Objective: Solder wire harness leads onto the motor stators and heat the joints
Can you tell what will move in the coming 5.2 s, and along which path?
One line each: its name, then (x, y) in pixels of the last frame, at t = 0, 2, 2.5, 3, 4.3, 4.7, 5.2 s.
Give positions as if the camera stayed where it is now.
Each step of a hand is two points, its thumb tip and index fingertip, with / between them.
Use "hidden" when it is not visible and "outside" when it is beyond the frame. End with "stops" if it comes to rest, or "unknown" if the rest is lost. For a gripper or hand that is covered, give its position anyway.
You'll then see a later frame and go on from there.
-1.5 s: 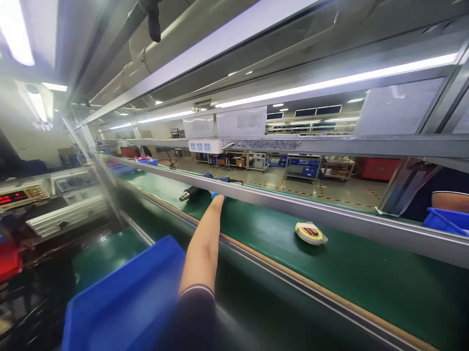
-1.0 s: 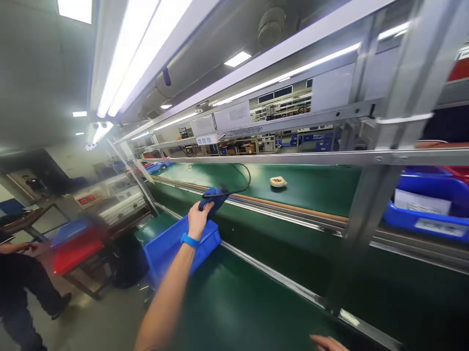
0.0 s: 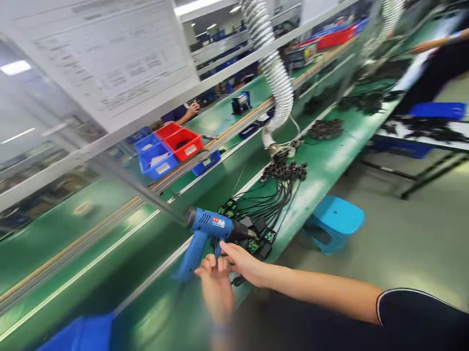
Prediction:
blue heat gun: (210, 229) (72, 222) hidden hidden hidden hidden hidden
large bundle of black harnesses with stators: (260, 207) (260, 207) (260, 207) (278, 197) (282, 186) (281, 188) (281, 194)
left hand: (195, 266)/(210, 274) (74, 234)/(63, 255) unknown
right hand: (220, 241)/(217, 252) (240, 228)/(242, 231) (300, 202)/(303, 203) (301, 179)/(297, 183) (284, 179)/(284, 181) (282, 181)/(282, 182) (283, 183)/(283, 181)

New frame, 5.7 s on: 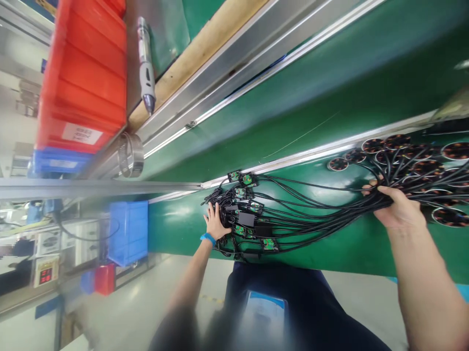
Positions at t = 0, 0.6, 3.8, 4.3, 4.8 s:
large bundle of black harnesses with stators: (341, 207) (329, 210) (182, 229) (184, 232) (210, 233)

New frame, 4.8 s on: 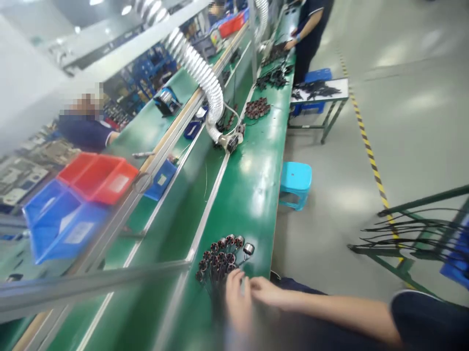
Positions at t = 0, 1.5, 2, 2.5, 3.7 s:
bunch of three black harnesses with circuit boards: hidden hidden (208, 155) (224, 180) (248, 210)
left hand: (244, 282)/(247, 278) (219, 148)/(215, 149) (210, 156)/(207, 159) (232, 179)/(231, 182) (263, 171)/(262, 171)

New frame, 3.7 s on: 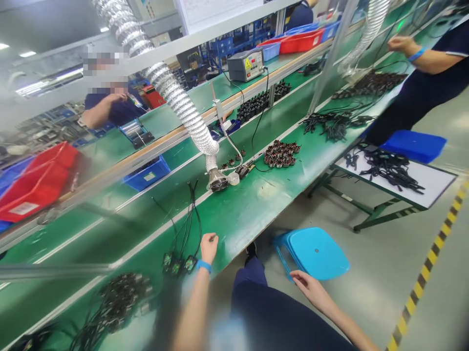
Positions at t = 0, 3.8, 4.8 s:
small cluster of copper-wound motor stators: hidden (201, 183) (201, 197)
left hand: (216, 236)/(217, 234) (200, 187)/(201, 185) (206, 195)/(205, 196)
right hand: (293, 278)/(290, 277) (274, 174)/(271, 174) unknown

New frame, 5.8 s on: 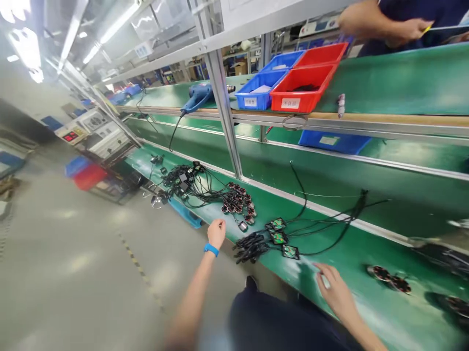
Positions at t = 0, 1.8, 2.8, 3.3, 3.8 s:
blue heat gun: (199, 96) (167, 144) (246, 180) (225, 182) (224, 182)
left hand: (226, 224)/(229, 226) (169, 158)/(160, 159) (205, 226)/(212, 231) (227, 180)/(223, 186) (231, 190)/(227, 195)
right hand: (323, 279)/(318, 271) (224, 220)/(221, 218) (230, 183)/(231, 184) (205, 183)/(211, 187) (211, 178)/(214, 184)

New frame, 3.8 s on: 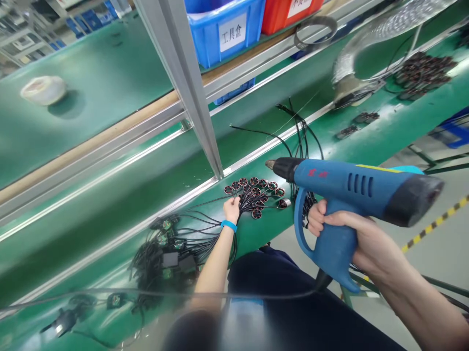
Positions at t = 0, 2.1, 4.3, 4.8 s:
blue heat gun: (344, 193) hidden (374, 233) (309, 237)
large bundle of black harnesses with stators: (216, 224) (219, 221) (223, 220) (240, 211)
left hand: (238, 197)/(240, 206) (223, 179)/(224, 183) (249, 184)/(251, 183) unknown

